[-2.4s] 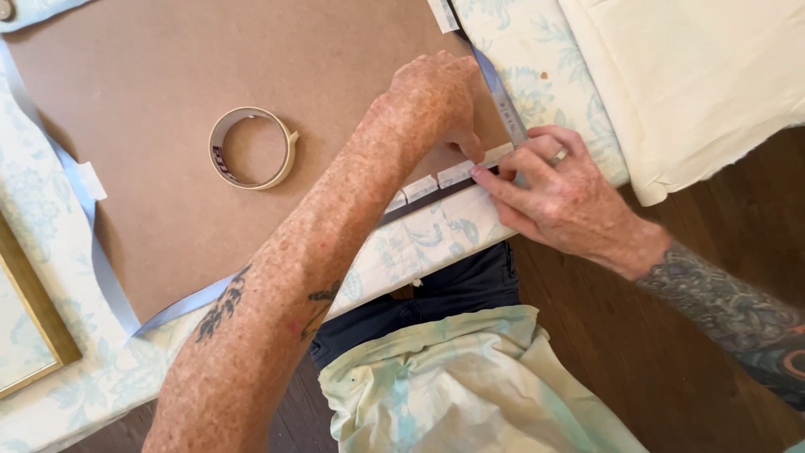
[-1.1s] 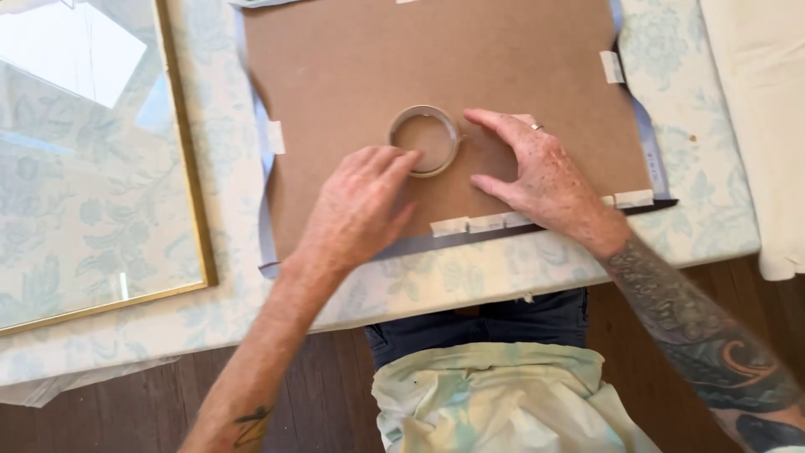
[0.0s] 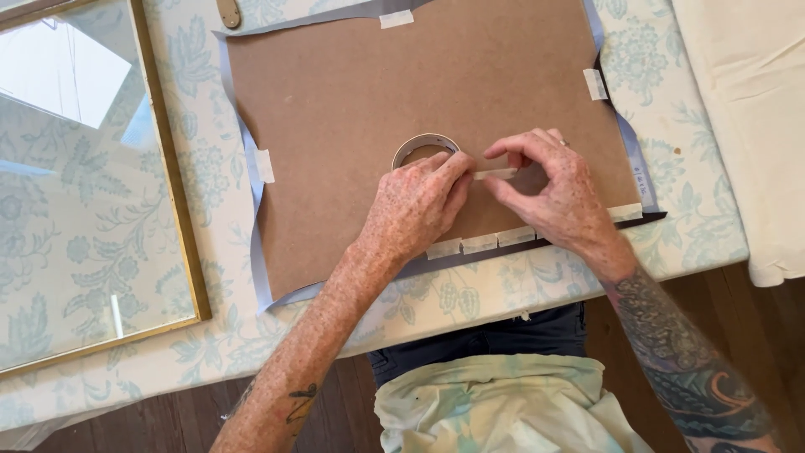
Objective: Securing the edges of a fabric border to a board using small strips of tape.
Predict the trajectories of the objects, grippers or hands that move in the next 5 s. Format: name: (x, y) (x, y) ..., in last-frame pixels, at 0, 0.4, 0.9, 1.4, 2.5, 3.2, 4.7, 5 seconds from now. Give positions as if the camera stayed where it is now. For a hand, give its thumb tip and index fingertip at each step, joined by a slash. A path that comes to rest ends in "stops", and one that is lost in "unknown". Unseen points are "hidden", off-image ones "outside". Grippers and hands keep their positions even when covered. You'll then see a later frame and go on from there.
masking tape roll: (426, 161) (436, 163) (432, 144) (470, 131) (425, 204) stops
small strip of masking tape: (496, 174) (503, 171) (500, 164) (480, 246) (410, 264) stops
left hand: (469, 181)/(468, 176) (482, 175)/(477, 173) (471, 142)/(478, 131) (481, 167)/(492, 122) (407, 266)/(404, 263) (399, 257)/(401, 260) (395, 257)/(402, 257) (409, 262)/(401, 258)
right hand: (484, 181)/(489, 155) (481, 174)/(488, 167) (494, 167)/(503, 160) (477, 254)/(471, 234) (418, 267)/(406, 235) (414, 262)/(415, 240) stops

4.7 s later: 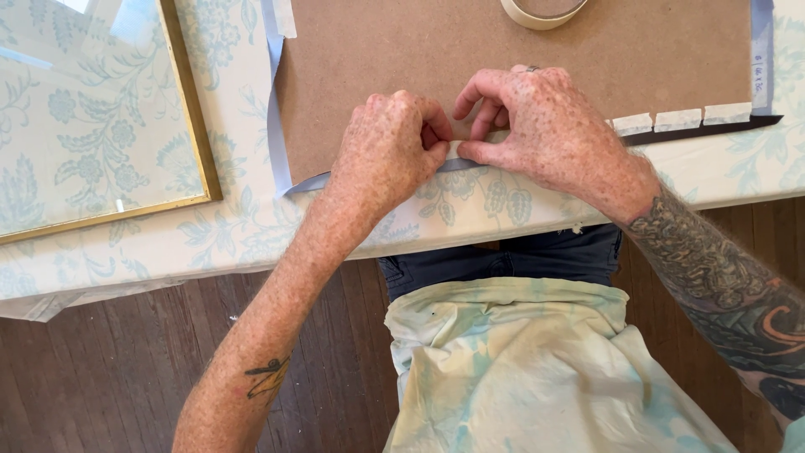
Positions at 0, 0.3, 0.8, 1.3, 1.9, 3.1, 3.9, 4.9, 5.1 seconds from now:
left hand: (437, 146)/(445, 146) (452, 154)/(443, 148) (419, 155)/(443, 145) (436, 150)/(437, 150) (441, 159)/(441, 143) (425, 144)/(439, 147) (436, 158)/(424, 134) (456, 200)/(448, 143) (466, 216)/(449, 145)
right hand: (465, 153)/(464, 122) (463, 151)/(462, 123) (478, 146)/(461, 112) (482, 141)/(467, 128) (462, 154)/(471, 144) (464, 151)/(479, 144) (466, 160)/(477, 124) (494, 189)/(486, 135) (499, 185)/(490, 136)

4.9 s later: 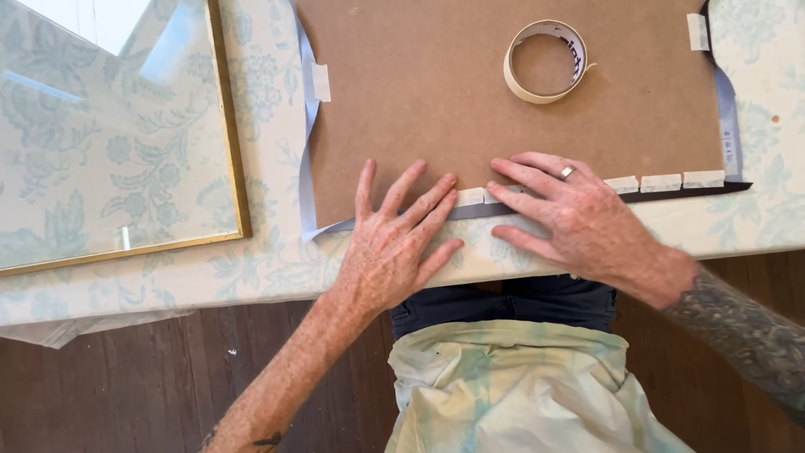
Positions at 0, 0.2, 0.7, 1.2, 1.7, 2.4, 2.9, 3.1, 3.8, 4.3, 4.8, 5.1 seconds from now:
masking tape roll: (546, 62) (546, 62) (546, 62) (546, 62) (546, 62) (559, 82) (566, 77) (573, 80) (575, 47) (584, 72) stops
brown board with blue border: (513, 69) (513, 69) (513, 69) (519, 55) (548, 58) stops
small strip of masking tape: hidden hidden hidden hidden hidden (634, 89) (670, 86) (675, 87) (678, 109) (561, 184) (471, 207) (472, 203)
left hand: (463, 241)/(456, 191) (471, 256)/(457, 193) (343, 179)/(289, 127) (345, 166)/(303, 128) (438, 129)/(420, 70) (595, 114)/(638, 59) (642, 89)/(648, 80) (649, 88)/(642, 83) (616, 76)/(629, 73) (569, 97)/(571, 97) (466, 206)/(466, 180) (466, 204)/(474, 181)
right hand: (496, 232)/(489, 185) (501, 229)/(493, 186) (650, 163)/(687, 102) (706, 138)/(737, 89) (733, 104)/(775, 41) (644, 93)/(657, 61) (642, 92)/(657, 73) (644, 87)/(658, 77) (660, 122)/(679, 86) (568, 189)/(570, 177) (479, 211)/(467, 178) (478, 204)/(479, 189)

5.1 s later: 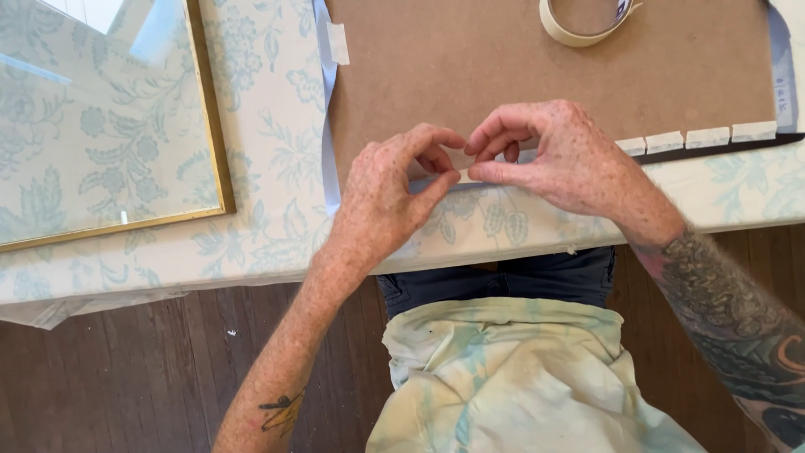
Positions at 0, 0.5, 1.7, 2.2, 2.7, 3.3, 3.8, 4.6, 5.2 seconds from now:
left hand: (456, 176)/(464, 151) (441, 170)/(456, 141) (450, 174)/(454, 140) (437, 171)/(443, 143) (443, 175)/(445, 152) (448, 187)/(445, 166) (452, 176)/(440, 181) (441, 175)/(430, 182) (435, 175)/(425, 154)
right hand: (469, 176)/(470, 160) (460, 171)/(465, 153) (465, 178)/(470, 157) (478, 170)/(470, 149) (478, 169)/(472, 141) (475, 175)/(479, 171) stops

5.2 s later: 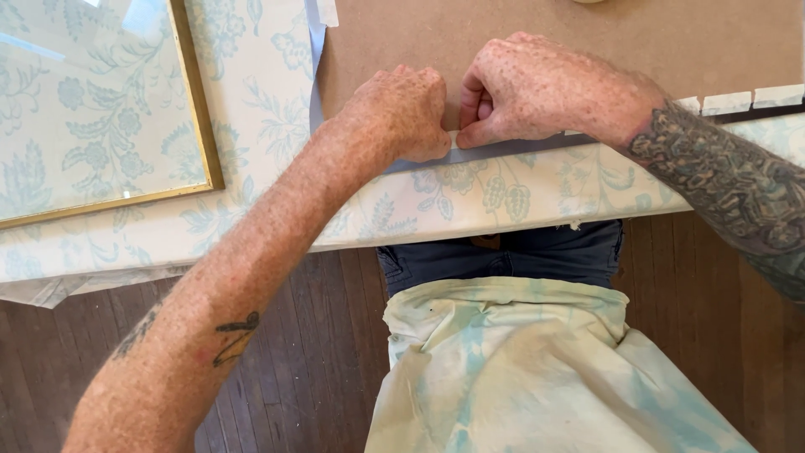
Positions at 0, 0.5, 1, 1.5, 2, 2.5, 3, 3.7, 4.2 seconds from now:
left hand: (436, 142)/(426, 120) (439, 158)/(404, 147) (450, 135)/(395, 126) (433, 128)/(412, 116) (443, 126)/(427, 100) (587, 16)/outside (629, 7)/outside outside outside
right hand: (467, 142)/(478, 138) (468, 151)/(484, 110) (491, 103)/(494, 106) (585, 89)/(563, 46) (708, 17)/outside outside (688, 11)/outside outside outside

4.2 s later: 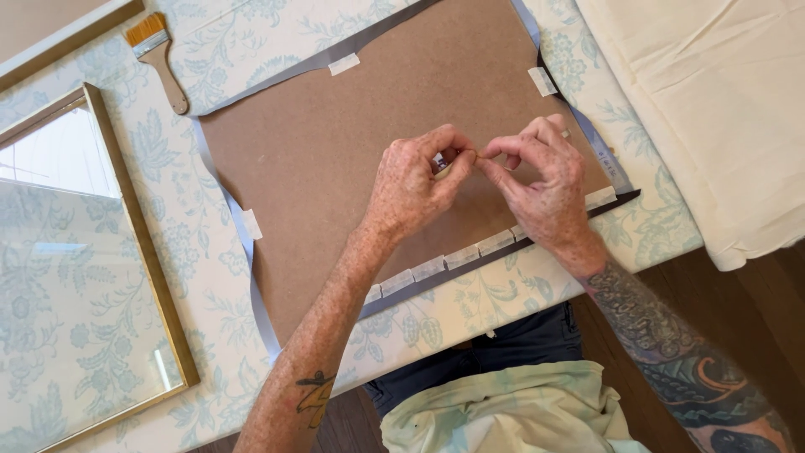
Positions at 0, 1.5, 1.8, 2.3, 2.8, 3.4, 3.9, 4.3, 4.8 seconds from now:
masking tape roll: (435, 164) (323, 282) stops
small strip of masking tape: (491, 157) (329, 328) (328, 318) (334, 314) (334, 313) (338, 310) stops
left hand: (474, 158)/(473, 157) (324, 331)/(306, 309) (316, 314)/(313, 293) (319, 311)/(325, 289) (319, 311)/(328, 287) (334, 313)/(329, 289) (314, 323)/(330, 297) (328, 311)/(327, 312) (335, 311)/(328, 313)
right hand: (478, 157)/(484, 153) (338, 329)/(321, 299) (325, 321)/(323, 302) (330, 321)/(325, 303) (338, 319)/(331, 300) (340, 320)/(335, 300) (366, 300)/(333, 291) (351, 317)/(344, 303) (344, 311)/(356, 301)

